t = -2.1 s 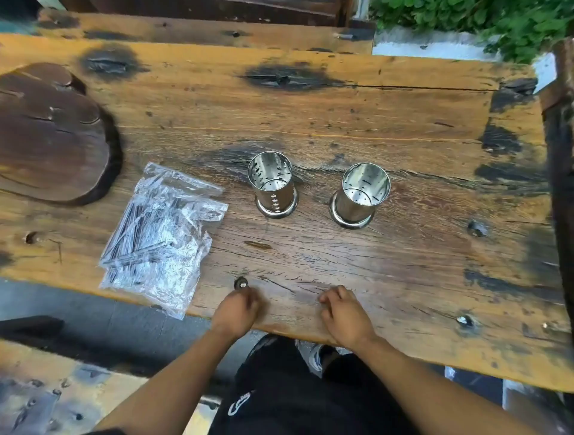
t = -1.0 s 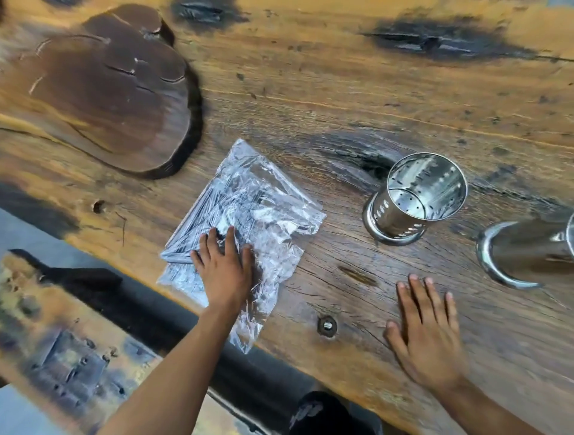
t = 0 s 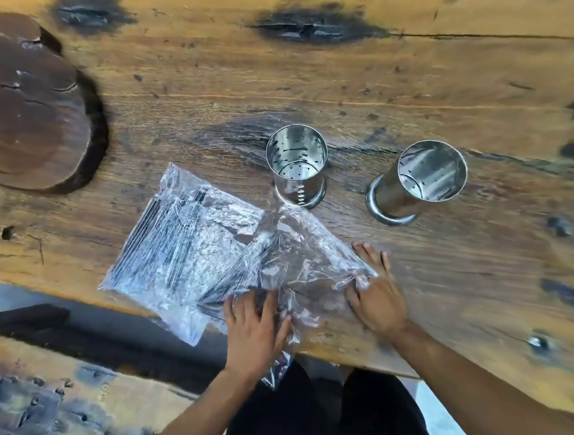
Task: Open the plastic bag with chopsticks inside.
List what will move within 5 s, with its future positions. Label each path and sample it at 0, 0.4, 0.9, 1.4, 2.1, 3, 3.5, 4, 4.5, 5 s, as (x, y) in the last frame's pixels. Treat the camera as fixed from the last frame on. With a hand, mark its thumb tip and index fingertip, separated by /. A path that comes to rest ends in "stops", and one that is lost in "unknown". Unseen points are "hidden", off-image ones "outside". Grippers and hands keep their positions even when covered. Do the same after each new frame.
clear plastic bag: (289, 274) (304, 289) (303, 281) (302, 277) (307, 278) (303, 279) (303, 279) (304, 283) (306, 286) (309, 283)
bundle of dark chopsticks: (240, 274) (254, 274) (263, 248) (260, 247) (262, 245) (258, 246) (259, 244) (262, 248) stops
left hand: (287, 318)/(269, 295) (294, 343)/(278, 300) (292, 311)/(283, 270) (308, 293)/(295, 248) (305, 291)/(295, 248) (306, 291)/(295, 247) (306, 291)/(296, 247) (303, 297)/(299, 251) stops
right hand: (350, 280)/(355, 259) (402, 294)/(398, 269) (406, 287)/(400, 272) (344, 261)/(354, 251) (350, 266)/(361, 259) (360, 271)/(368, 276) (366, 261)/(372, 265) (393, 264)/(394, 274) (373, 246)/(374, 242) (394, 240)/(406, 251)

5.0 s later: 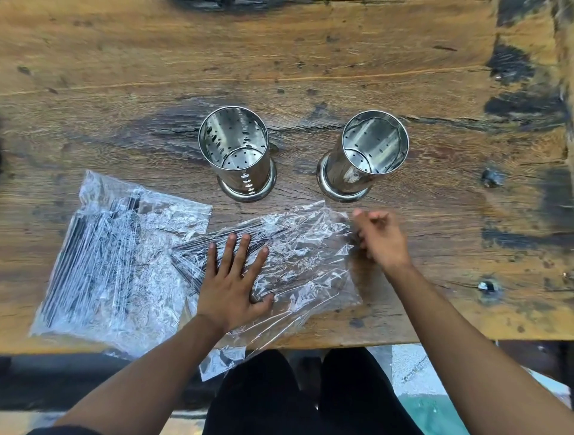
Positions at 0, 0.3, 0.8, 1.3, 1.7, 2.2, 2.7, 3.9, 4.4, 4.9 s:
clear plastic bag: (274, 278) (274, 279) (273, 280) (270, 289) (273, 286) (272, 287) (265, 292) (271, 290) (273, 294) (272, 295)
bundle of dark chopsticks: (217, 251) (218, 251) (219, 250) (232, 245) (240, 246) (241, 244) (239, 246) (258, 244) (264, 247) (263, 251)
left hand: (270, 292)/(260, 247) (270, 292)/(260, 247) (273, 292)/(261, 247) (240, 267)/(236, 233) (241, 270)/(230, 231) (241, 268)/(231, 233) (240, 267)/(235, 235) (254, 259)/(257, 232) (266, 259)/(257, 239) (260, 263)/(254, 242)
right hand: (351, 218)/(364, 226) (345, 287)/(368, 305) (393, 255)/(387, 255) (350, 236)/(339, 228) (337, 248)/(345, 230) (342, 239)/(331, 235) (310, 257)/(298, 237) (296, 249)/(279, 222) (288, 257)/(284, 229) (292, 264)/(286, 232)

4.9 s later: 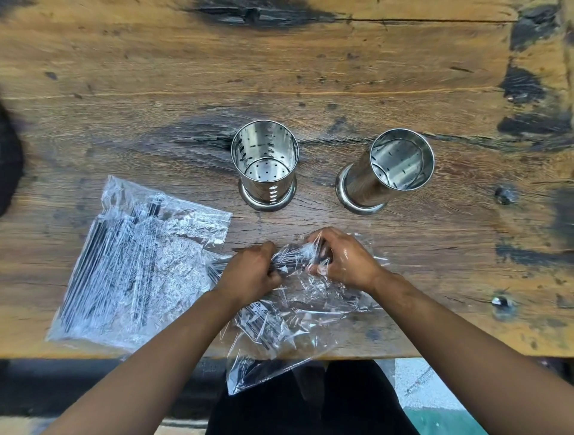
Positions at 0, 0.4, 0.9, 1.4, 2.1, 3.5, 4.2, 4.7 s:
clear plastic bag: (291, 305) (292, 308) (294, 306) (290, 304) (282, 307) (278, 292) (274, 290) (281, 283)
bundle of dark chopsticks: (283, 260) (283, 260) (286, 263) (301, 263) (295, 269) (280, 263) (262, 266) (253, 266)
left hand: (279, 272)/(273, 251) (287, 278)/(277, 265) (288, 272)/(283, 251) (272, 279)/(257, 238) (286, 289)/(268, 246) (243, 313)/(234, 320) (241, 305)/(245, 314) (243, 300)/(247, 314)
right hand: (311, 274)/(306, 242) (309, 274)/(313, 251) (304, 276)/(303, 255) (342, 275)/(345, 269) (338, 280)/(326, 257) (309, 277)/(311, 251) (296, 276)/(289, 252) (298, 268)/(284, 260)

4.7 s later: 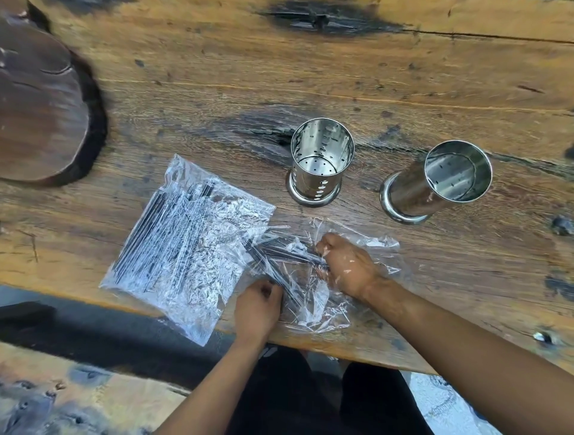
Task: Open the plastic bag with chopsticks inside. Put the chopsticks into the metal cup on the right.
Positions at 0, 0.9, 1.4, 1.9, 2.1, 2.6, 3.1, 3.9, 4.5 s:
clear plastic bag: (314, 276) (314, 272) (320, 276) (317, 272) (319, 274) (319, 266) (322, 299) (314, 282) (337, 279)
bundle of dark chopsticks: (289, 256) (288, 259) (301, 257) (316, 255) (321, 257) (328, 252) (328, 254) (342, 279) (412, 266)
left hand: (276, 286)/(278, 299) (281, 290)/(286, 296) (294, 273)/(298, 280) (293, 271)/(262, 254) (277, 264)/(262, 275) (265, 272)/(258, 288) (257, 285)/(268, 300) (252, 240)/(236, 233) (270, 279)/(251, 291)
right hand: (332, 265)/(320, 255) (300, 268)/(298, 260) unknown

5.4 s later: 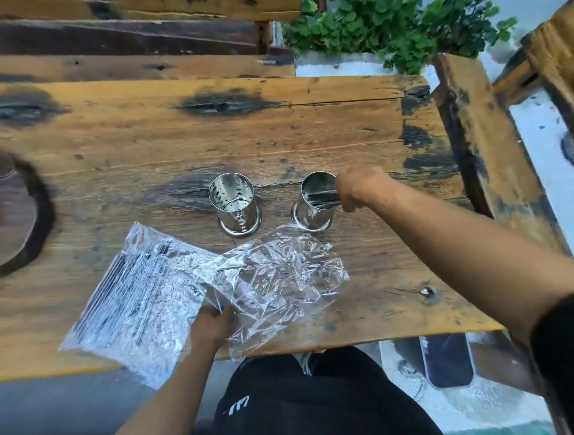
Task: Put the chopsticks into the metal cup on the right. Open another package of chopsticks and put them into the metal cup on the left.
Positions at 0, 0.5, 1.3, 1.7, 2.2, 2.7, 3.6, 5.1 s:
clear plastic bag: (276, 283) (277, 284) (281, 279) (267, 276) (135, 228) (153, 190) (148, 189) (148, 189)
clear plastic bag: (142, 300) (142, 300) (142, 300) (145, 300) (138, 321) (150, 312) (213, 315) (231, 306)
bundle of dark chopsticks: (325, 197) (315, 187) (337, 194) stops
bundle of dark chopsticks: (121, 294) (121, 294) (121, 294) (114, 295) (109, 310) (112, 309) (202, 299) (227, 290)
left hand: (233, 304)/(226, 327) (227, 300)/(219, 322) (202, 299)/(199, 316) (166, 318)/(137, 303) (159, 330)/(133, 315) (163, 334)/(135, 316) (227, 330)/(202, 292) (237, 327)/(229, 277)
right hand: (347, 205)/(350, 196) (307, 198)/(323, 178) (263, 313)/(264, 273) (254, 293)/(252, 270) (134, 241)/(136, 213) (129, 215)/(143, 187) (255, 283)/(265, 283) (305, 280)/(312, 284)

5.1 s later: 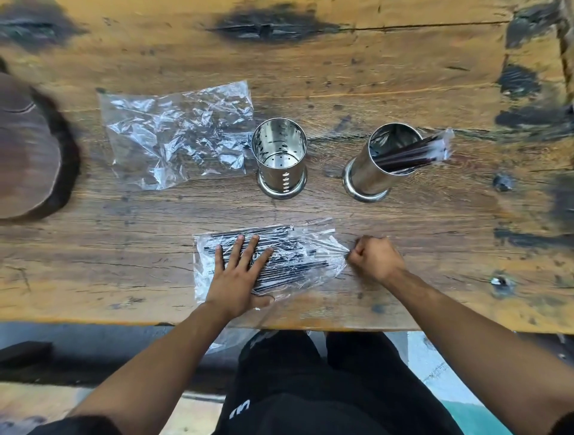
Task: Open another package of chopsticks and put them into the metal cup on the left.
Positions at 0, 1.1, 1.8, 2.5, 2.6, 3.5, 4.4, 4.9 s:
clear plastic bag: (267, 274) (275, 270) (280, 278) (281, 281) (281, 279) (275, 273) (271, 274) (269, 274)
bundle of dark chopsticks: (265, 257) (267, 257) (268, 258) (269, 254) (268, 252) (270, 247) (263, 248) (262, 249)
left hand: (274, 297)/(267, 244) (277, 297)/(269, 244) (280, 296)/(271, 243) (285, 294)/(271, 242) (285, 291)/(267, 239) (275, 274)/(258, 238) (279, 268)/(261, 238) (282, 266)/(259, 229)
right hand: (354, 255)/(361, 260) (352, 284)/(365, 288) (348, 303)/(358, 314) (355, 252)/(347, 245) (345, 246)/(338, 243) (308, 256)/(300, 226) (298, 258)/(285, 228) (297, 250)/(286, 232)

